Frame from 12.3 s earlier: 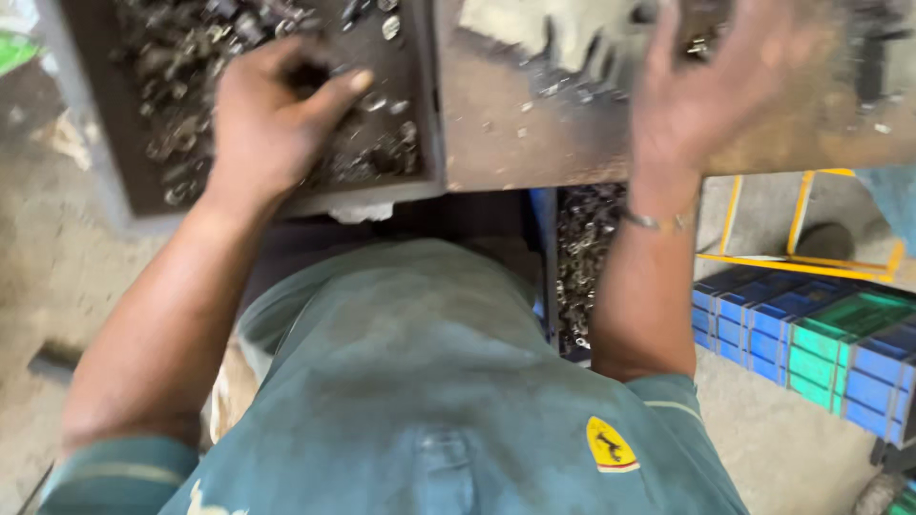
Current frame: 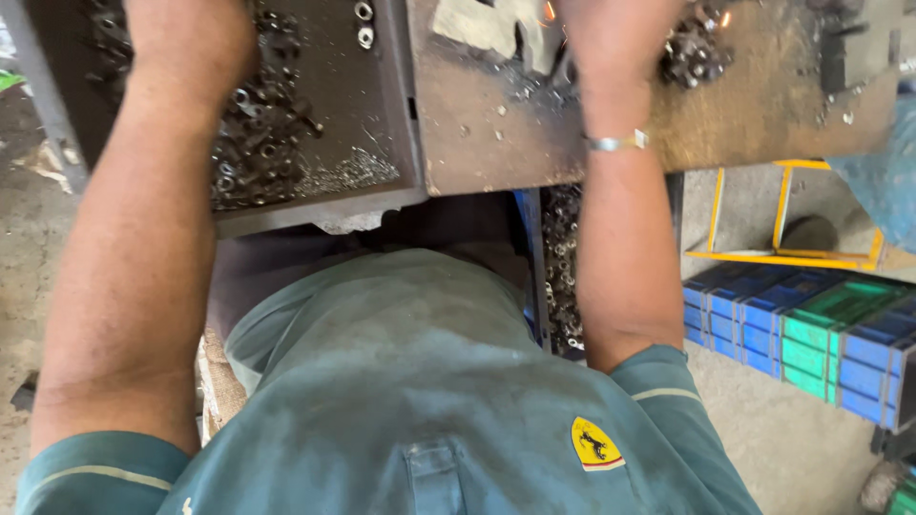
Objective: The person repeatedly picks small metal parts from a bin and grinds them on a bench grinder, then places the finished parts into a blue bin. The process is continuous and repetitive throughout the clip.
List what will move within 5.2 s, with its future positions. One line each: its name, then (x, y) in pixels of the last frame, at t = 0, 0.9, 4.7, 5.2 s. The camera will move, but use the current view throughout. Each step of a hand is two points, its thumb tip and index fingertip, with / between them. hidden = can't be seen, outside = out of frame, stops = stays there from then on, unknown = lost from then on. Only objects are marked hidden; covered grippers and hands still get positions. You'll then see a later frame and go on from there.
left hand: (227, 24)/(228, 12) (339, 62)/(337, 56) unknown

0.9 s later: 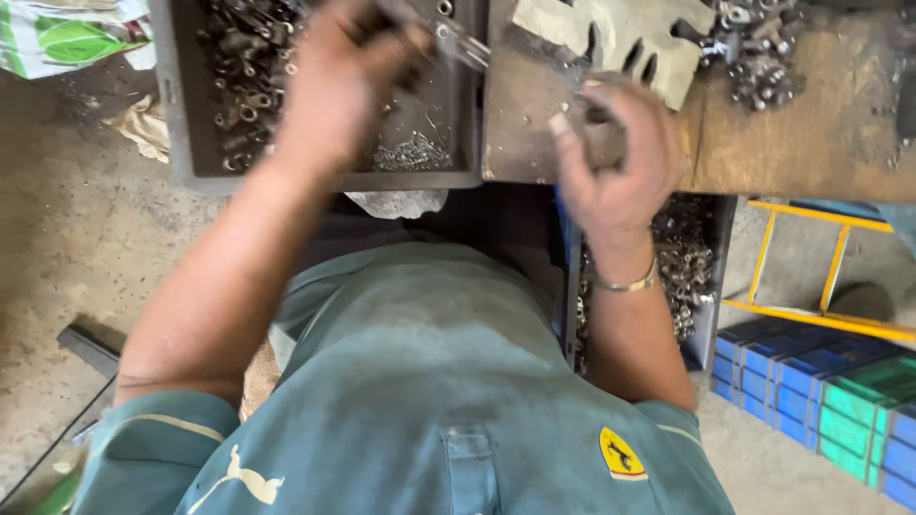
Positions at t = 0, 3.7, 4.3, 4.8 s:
right hand: (563, 121)/(595, 92) (701, 58)/(745, 48) unknown

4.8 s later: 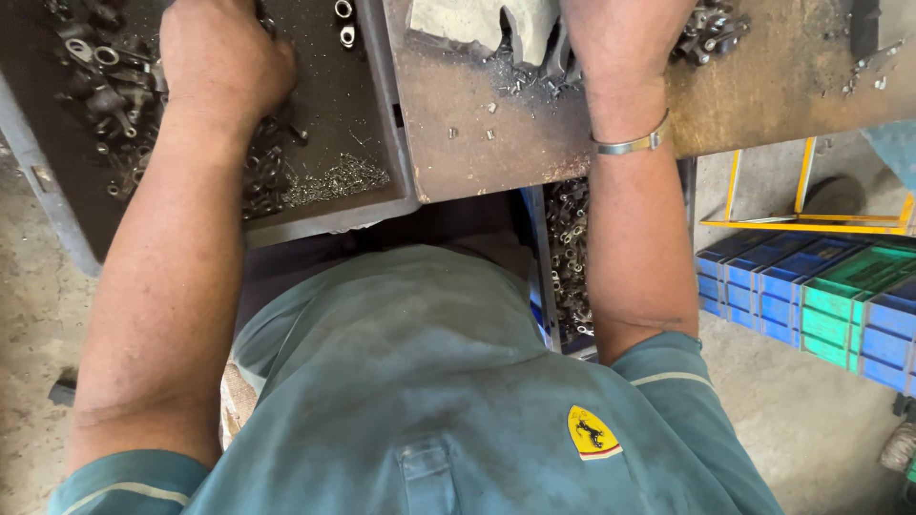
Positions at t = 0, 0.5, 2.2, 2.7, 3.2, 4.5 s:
left hand: (280, 42)/(247, 18) (308, 33)/(290, 20) (314, 70)/(294, 27) unknown

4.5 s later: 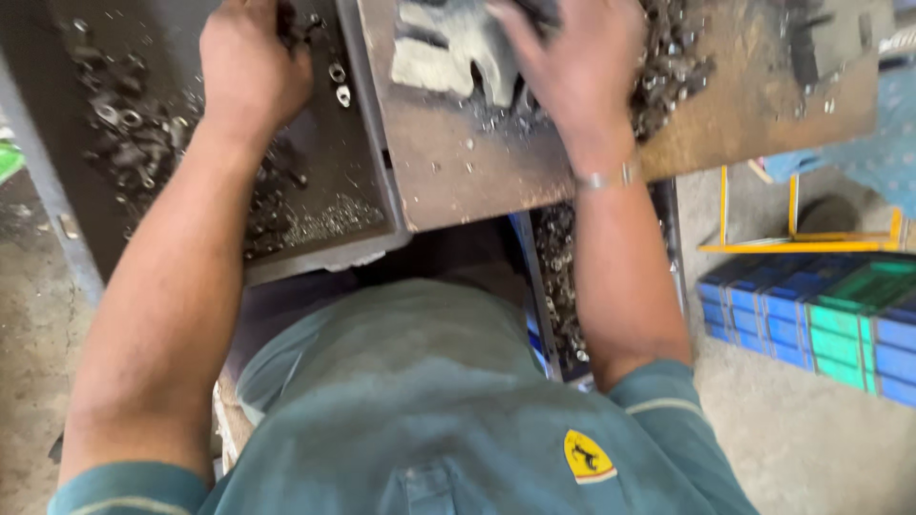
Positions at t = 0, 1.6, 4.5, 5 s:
left hand: (297, 35)/outside (323, 87)/(304, 54) (233, 191)/(202, 176) (165, 229)/(149, 225)
right hand: (509, 7)/outside (512, 24)/(550, 14) (531, 40)/(561, 17) unknown

